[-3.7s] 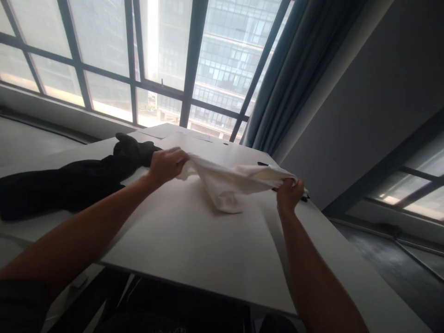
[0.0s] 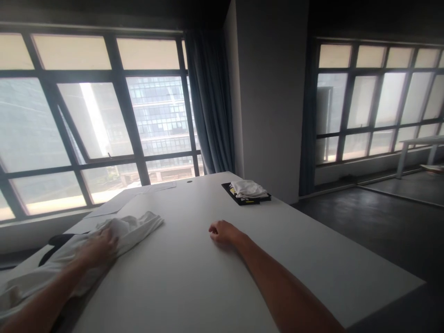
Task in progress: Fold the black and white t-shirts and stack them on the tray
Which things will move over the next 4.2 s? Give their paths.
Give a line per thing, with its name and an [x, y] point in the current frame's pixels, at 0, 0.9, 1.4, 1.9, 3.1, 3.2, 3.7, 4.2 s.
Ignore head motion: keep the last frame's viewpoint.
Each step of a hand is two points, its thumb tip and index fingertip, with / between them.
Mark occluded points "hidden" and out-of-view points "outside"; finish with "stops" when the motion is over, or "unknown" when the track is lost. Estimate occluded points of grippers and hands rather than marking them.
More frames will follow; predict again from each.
white t-shirt: [248, 188] [242, 186] [240, 178] [178, 226] [143, 246] [151, 246] [161, 239] [178, 242]
left hand: [117, 234]/[114, 233] [150, 234]/[150, 229] [148, 233]/[148, 229] [185, 247]/[185, 227] [148, 227]/[149, 232] [150, 231]/[151, 231] [145, 243]/[152, 232] [154, 245]/[149, 239]
right hand: [212, 237]/[209, 233] [241, 194]/[248, 190] [248, 168]/[248, 170] [189, 190]/[193, 201] unknown

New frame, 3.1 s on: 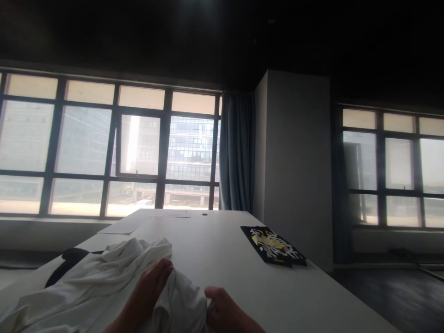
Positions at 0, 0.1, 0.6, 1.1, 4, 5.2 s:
white t-shirt: [179, 303] [184, 304] [190, 295] [196, 304] hidden [67, 316]
black t-shirt with yellow print: [272, 245] [272, 245] [272, 245] [272, 245] [272, 245] [222, 264]
left hand: [171, 268]/[169, 274] [172, 274]/[170, 274] [161, 288]/[169, 274] [167, 293]/[161, 282] unknown

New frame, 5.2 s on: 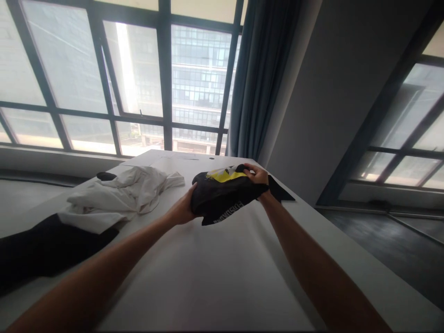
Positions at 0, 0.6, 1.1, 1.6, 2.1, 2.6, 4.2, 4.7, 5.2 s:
black t-shirt with yellow print: [225, 193] [212, 218] [197, 215] [189, 213] [190, 213] [202, 209] [205, 213] [134, 170] [172, 168]
left hand: [202, 213]/[199, 184] [181, 196]/[185, 193] [186, 209]/[180, 187] [173, 184]/[173, 183] [179, 209]/[181, 206] [148, 177]/[148, 176] [175, 204]/[177, 198] [146, 103]/[140, 117] [176, 181]/[170, 180]
right hand: [243, 169]/[242, 164] [227, 229]/[223, 204] [221, 223]/[221, 212] [234, 208]/[236, 209] [220, 215]/[214, 214] [252, 196]/[250, 193] [242, 200]/[241, 202] [245, 202]/[244, 204] [244, 203]/[246, 202]

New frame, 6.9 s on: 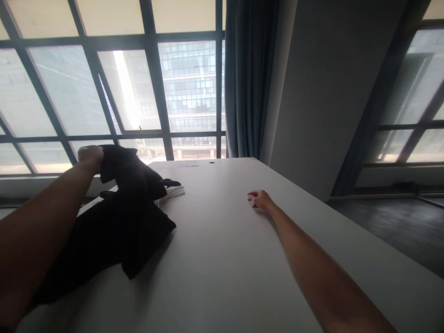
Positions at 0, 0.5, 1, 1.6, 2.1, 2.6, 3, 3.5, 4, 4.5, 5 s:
black Nike t-shirt: hidden [133, 216] [136, 201] [165, 182] [203, 204] [218, 203] [217, 214] [221, 206] [227, 237] [224, 240] [216, 228]
right hand: [249, 197]/[247, 196] [251, 201]/[249, 200] [250, 201]/[248, 200] [242, 201]/[242, 200] [232, 200]/[230, 198] [276, 189]/[273, 189] [244, 199]/[241, 196] [247, 200]/[254, 202] [232, 198]/[234, 198] [232, 212]/[235, 214] [224, 195]/[226, 195]

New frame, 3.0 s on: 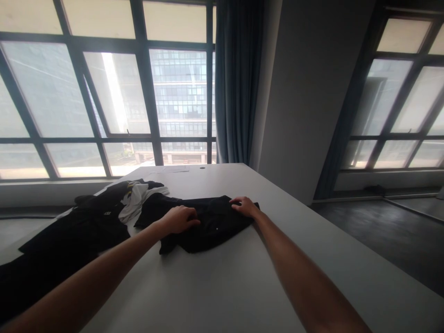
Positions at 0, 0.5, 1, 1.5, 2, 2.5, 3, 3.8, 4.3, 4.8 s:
black Nike t-shirt: [207, 222] [211, 213] [217, 245] [214, 248] [204, 233] [207, 227] [205, 223] [205, 228] [207, 210] [209, 206]
left hand: [200, 225]/[195, 222] [188, 215]/[183, 209] [191, 222]/[191, 221] [176, 211]/[168, 216] [180, 194]/[180, 198] [185, 189]/[183, 187] [193, 201]/[189, 194] [185, 216]/[178, 201] [188, 193]/[187, 189] [190, 205]/[196, 200]
right hand: [234, 206]/[231, 203] [236, 207]/[244, 209] [222, 206]/[224, 205] [222, 220]/[224, 222] [214, 202]/[216, 202] [243, 193]/[246, 191] [228, 196]/[233, 192] [218, 214]/[220, 203] [223, 199]/[225, 192] [221, 199]/[221, 200]

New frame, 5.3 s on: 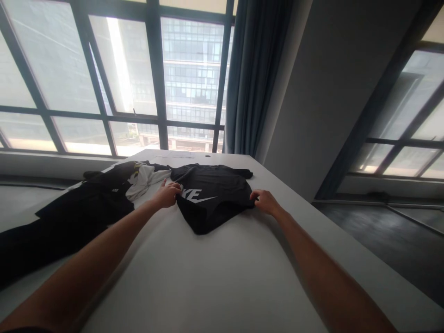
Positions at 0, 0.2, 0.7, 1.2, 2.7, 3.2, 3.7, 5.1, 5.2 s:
black Nike t-shirt: [210, 195] [211, 198] [215, 208] [208, 236] [201, 245] [220, 242] [216, 245] [214, 225] [212, 224]
left hand: [174, 197]/[180, 198] [161, 204]/[165, 205] [167, 219]/[169, 219] [157, 228]/[166, 225] unknown
right hand: [256, 202]/[250, 201] [271, 212]/[266, 211] [282, 210]/[279, 213] [268, 213]/[263, 209] [252, 213]/[250, 210] [253, 212]/[250, 210] [252, 215]/[250, 210] [209, 183]/[218, 186] [210, 184]/[216, 185]

